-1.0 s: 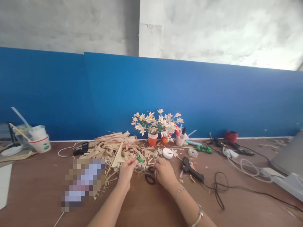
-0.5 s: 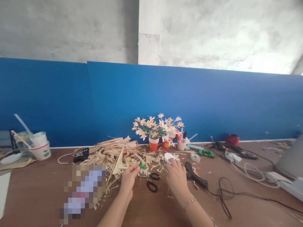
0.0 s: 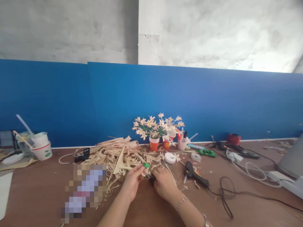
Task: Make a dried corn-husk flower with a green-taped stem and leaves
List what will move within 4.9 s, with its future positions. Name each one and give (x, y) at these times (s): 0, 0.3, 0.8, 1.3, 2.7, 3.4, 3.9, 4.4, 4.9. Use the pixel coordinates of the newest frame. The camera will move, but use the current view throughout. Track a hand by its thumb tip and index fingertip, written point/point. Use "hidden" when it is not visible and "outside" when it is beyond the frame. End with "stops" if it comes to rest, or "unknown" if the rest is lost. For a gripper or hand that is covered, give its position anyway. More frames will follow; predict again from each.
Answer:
black-handled scissors: (151, 179) (153, 177) (154, 177) (157, 177) (159, 174) (159, 175) (159, 177) (159, 179) (164, 177)
small green leaf piece: (146, 165) (144, 164) (141, 162) (138, 160) (137, 161) (142, 166) (142, 166) (145, 171) (142, 166)
corn-husk flower on thin stem: (146, 172) (145, 171) (144, 170) (142, 168) (141, 169) (143, 175) (143, 176) (145, 181) (144, 176)
left hand: (144, 168)/(144, 166) (143, 166)/(143, 164) (141, 166)/(140, 163) (137, 164)/(137, 161) (137, 164)/(137, 161) (141, 169)/(143, 162) (141, 170)/(144, 158) (143, 175)/(147, 167) (141, 170)/(144, 160)
right hand: (158, 182)/(153, 177) (160, 178)/(152, 168) (152, 179)/(151, 172) (153, 178)/(150, 175) (160, 174)/(154, 175) (160, 173)/(154, 176) (161, 171)/(153, 179) (160, 170)/(153, 182) (165, 168)/(156, 176)

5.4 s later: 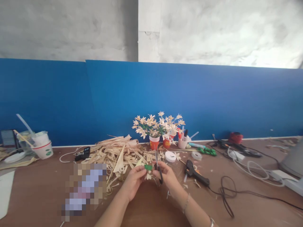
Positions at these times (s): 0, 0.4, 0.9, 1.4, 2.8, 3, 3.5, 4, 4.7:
black-handled scissors: (159, 169) (158, 170) (158, 170) (158, 170) (160, 169) (162, 167) (157, 181) stops
small green leaf piece: (148, 167) (151, 172) (152, 175) (152, 173) (153, 173) (151, 169) (142, 163) (141, 162) (144, 164)
corn-husk flower on thin stem: (149, 177) (151, 183) (152, 186) (152, 184) (154, 184) (152, 179) (146, 169) (145, 169) (146, 171)
left hand: (147, 170)/(148, 169) (151, 174)/(150, 176) (152, 174)/(150, 179) (152, 172)/(149, 178) (152, 175)/(150, 178) (149, 171)/(148, 175) (141, 165)/(141, 164) (140, 165)/(140, 165) (142, 166)/(141, 166)
right hand: (153, 172)/(153, 164) (152, 174)/(153, 166) (153, 173)/(153, 166) (153, 174)/(153, 166) (155, 172)/(154, 166) (156, 169)/(156, 164) (152, 185)/(151, 178) (152, 185)/(150, 179) (151, 187)/(149, 179)

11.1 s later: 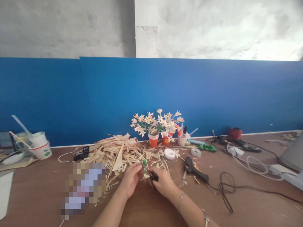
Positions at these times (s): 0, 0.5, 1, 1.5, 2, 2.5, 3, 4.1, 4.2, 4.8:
black-handled scissors: (152, 175) (152, 177) (153, 177) (152, 177) (152, 177) (155, 172) (155, 174) (154, 179) (154, 179) (153, 188)
small green leaf piece: (144, 164) (146, 165) (146, 165) (145, 165) (145, 167) (145, 186) stops
right hand: (152, 180)/(148, 176) (151, 182)/(149, 177) (152, 181)/(149, 179) (152, 182)/(149, 181) (152, 182)/(149, 179) (155, 174)/(154, 167) (159, 180)/(155, 169) (156, 186)/(150, 175) (156, 186)/(149, 176) (151, 167)/(150, 173)

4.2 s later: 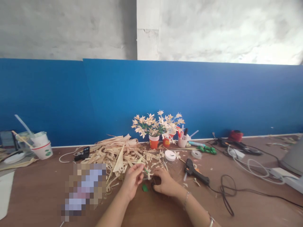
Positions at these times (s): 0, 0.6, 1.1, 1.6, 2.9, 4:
black-handled scissors: (154, 180) (154, 187) stops
corn-husk flower on thin stem: (149, 175) (150, 178) (149, 180) (150, 181) (151, 182) (151, 176)
left hand: (145, 166)/(144, 168) (147, 167)/(146, 169) (151, 170)/(149, 172) (151, 171)/(149, 175) (150, 176)/(149, 181) (152, 174)/(151, 176)
right hand: (156, 188)/(150, 177) (152, 169)/(151, 174) (150, 175)/(151, 177) (148, 177)/(151, 178) (152, 184)/(153, 185) (151, 172)/(153, 173)

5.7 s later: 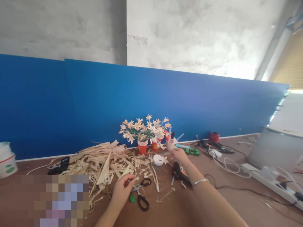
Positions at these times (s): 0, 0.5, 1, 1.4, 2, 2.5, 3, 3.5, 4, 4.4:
corn-husk flower on thin stem: (136, 178) (136, 177) (135, 176) (134, 176) (137, 175) (133, 173) (134, 176) stops
corn-husk flower on thin stem: (165, 160) (165, 160) (165, 160) (165, 160) (165, 160) (165, 160) (165, 160) (165, 159) (159, 164) (159, 163)
twisted green ribbon bundle: (191, 151) (195, 151) (164, 165) (133, 207) stops
left hand: (135, 179)/(136, 178) (133, 179)/(135, 177) (129, 171)/(133, 173) (128, 172)/(132, 174) (136, 178)/(136, 178) (133, 176)/(133, 177) (133, 174)/(133, 178) (130, 172)/(132, 173) stops
right hand: (172, 151)/(171, 154) (185, 147)/(184, 150) (167, 151)/(162, 152) (149, 166)/(144, 165) (145, 176)/(138, 173) (162, 171)/(159, 173) unknown

